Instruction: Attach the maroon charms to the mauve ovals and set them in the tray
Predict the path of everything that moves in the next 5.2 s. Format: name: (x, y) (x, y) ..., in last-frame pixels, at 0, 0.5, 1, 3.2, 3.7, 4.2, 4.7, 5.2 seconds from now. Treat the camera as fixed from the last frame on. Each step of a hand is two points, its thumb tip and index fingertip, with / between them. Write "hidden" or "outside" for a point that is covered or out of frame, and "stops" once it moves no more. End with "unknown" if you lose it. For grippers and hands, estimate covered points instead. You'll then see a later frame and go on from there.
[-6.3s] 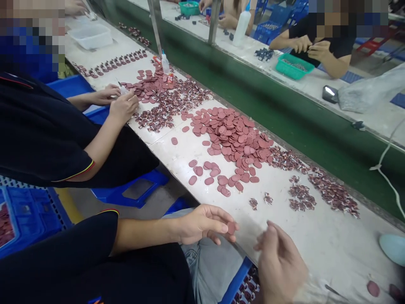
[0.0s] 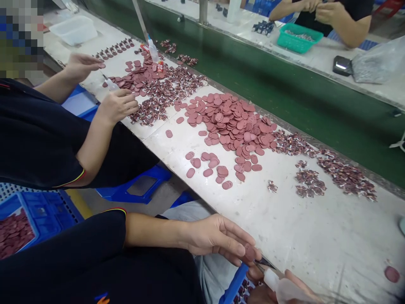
mauve oval: (249, 252) (248, 247) (238, 228) (245, 247) outside outside outside hidden
mauve oval: hidden hidden hidden hidden hidden hidden (242, 202) (254, 243)
maroon charm: (272, 186) (272, 186) (272, 186) (247, 242) (259, 302) outside outside hidden
left hand: (245, 254)/(255, 245) (245, 250)/(253, 242) (236, 232)/(242, 225) (246, 257)/(241, 250) (232, 192)/(233, 190) (241, 200)/(237, 194) (245, 199)/(244, 197) (250, 240)/(253, 234)

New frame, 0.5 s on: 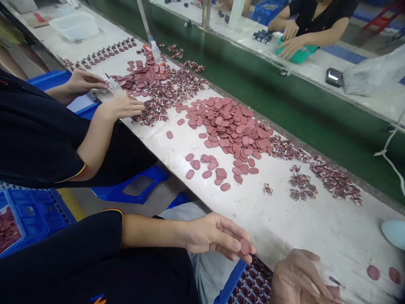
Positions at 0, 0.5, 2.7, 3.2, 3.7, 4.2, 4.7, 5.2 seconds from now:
mauve oval: (245, 247) (235, 229) (242, 247) outside outside outside hidden hidden
mauve oval: hidden hidden hidden hidden hidden (240, 204) (250, 243) hidden
maroon charm: (268, 189) (268, 189) (243, 243) (252, 302) outside outside hidden hidden
left hand: (242, 249)/(249, 242) (234, 232)/(240, 226) (243, 256)/(238, 250) (230, 194)/(231, 192) (239, 201)/(234, 196) (243, 201)/(241, 199) (247, 240)/(249, 235) (242, 219)/(250, 214)
right hand: (315, 269)/(300, 254) (271, 206)/(277, 199) (243, 253)/(247, 243) unknown

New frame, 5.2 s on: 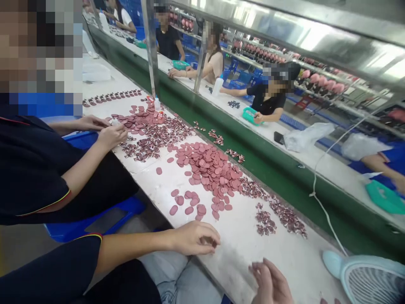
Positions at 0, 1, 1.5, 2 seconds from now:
small heap of maroon charms: (265, 223) (241, 233) (249, 239) (249, 239)
large heap of maroon charms: (289, 218) (289, 218) (278, 211) (303, 235)
left hand: (216, 256)/(223, 251) (211, 262)/(218, 255) (212, 257)/(220, 247) (213, 245)/(217, 242)
right hand: (272, 270)/(262, 258) (236, 234)/(244, 226) (278, 211)/(278, 199) (273, 220)/(270, 211)

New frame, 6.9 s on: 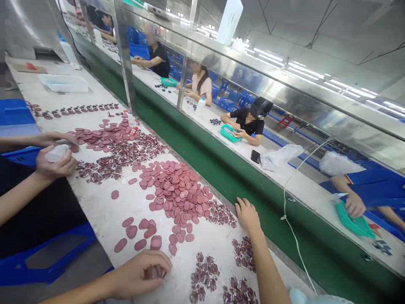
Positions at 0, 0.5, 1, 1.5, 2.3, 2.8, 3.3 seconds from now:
small heap of maroon charms: (204, 277) (204, 277) (204, 277) (204, 277) (204, 277) (204, 277) (192, 276)
large heap of maroon charms: (240, 292) (240, 292) (240, 292) (240, 292) outside outside outside
right hand: (237, 204)/(239, 199) (259, 226)/(263, 229) (259, 237)/(261, 233) (243, 247)/(247, 237) outside/(238, 292) outside/(199, 291) (184, 277)/(196, 258)

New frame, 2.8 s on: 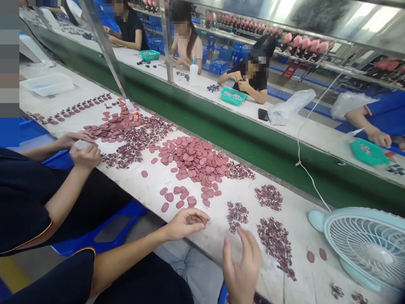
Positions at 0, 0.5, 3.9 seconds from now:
small heap of maroon charms: (237, 216) (228, 218) (229, 230)
left hand: (206, 228)/(208, 220) (203, 230)/(206, 222) (197, 257)/(205, 252)
right hand: (225, 242)/(238, 224) (222, 220)/(227, 207) (251, 271)/(250, 249)

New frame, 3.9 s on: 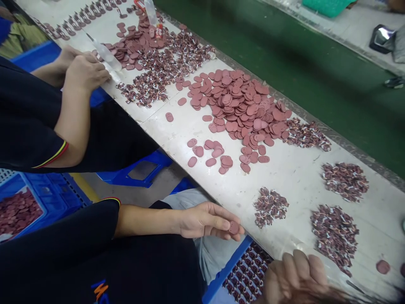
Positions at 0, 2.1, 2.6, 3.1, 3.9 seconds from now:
mauve oval: (234, 227) (244, 251) (251, 293) outside outside
mauve oval: hidden hidden (226, 170) (239, 172) hidden
maroon charm: hidden (250, 251) (253, 292) outside outside
left hand: (232, 228)/(240, 224) (236, 263)/(237, 248) (227, 169)/(230, 173) (230, 172)/(243, 173) (222, 188)/(232, 187)
right hand: (303, 263)/(298, 234) (246, 255)/(252, 250) unknown

